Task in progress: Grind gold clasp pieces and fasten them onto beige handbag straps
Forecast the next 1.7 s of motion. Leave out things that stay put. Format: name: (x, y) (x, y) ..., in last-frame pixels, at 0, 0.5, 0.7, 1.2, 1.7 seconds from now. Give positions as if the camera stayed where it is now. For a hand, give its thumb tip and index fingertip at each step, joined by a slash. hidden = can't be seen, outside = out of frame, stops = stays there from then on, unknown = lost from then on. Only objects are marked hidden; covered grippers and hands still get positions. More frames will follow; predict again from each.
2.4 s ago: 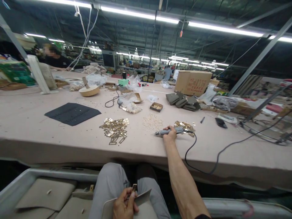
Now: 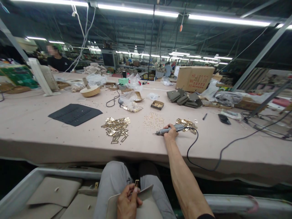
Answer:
grey corded rotary tool: (171, 130) (171, 147) (164, 163) (154, 170) (150, 175)
beige handbag with gold clasp: (140, 207) outside outside stops
right hand: (170, 124)/(172, 127) (169, 141)/(171, 141) (160, 155)/(163, 155) (146, 166)/(149, 166) (139, 174)/(140, 175)

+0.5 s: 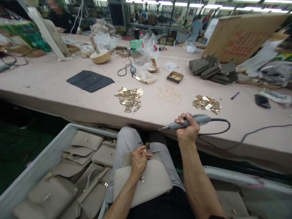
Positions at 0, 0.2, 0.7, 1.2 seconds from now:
grey corded rotary tool: (187, 123) (178, 136) (165, 141) (161, 144)
right hand: (187, 116)/(189, 117) (174, 129)/(177, 129) (158, 136)/(160, 136) (150, 141)/(152, 142)

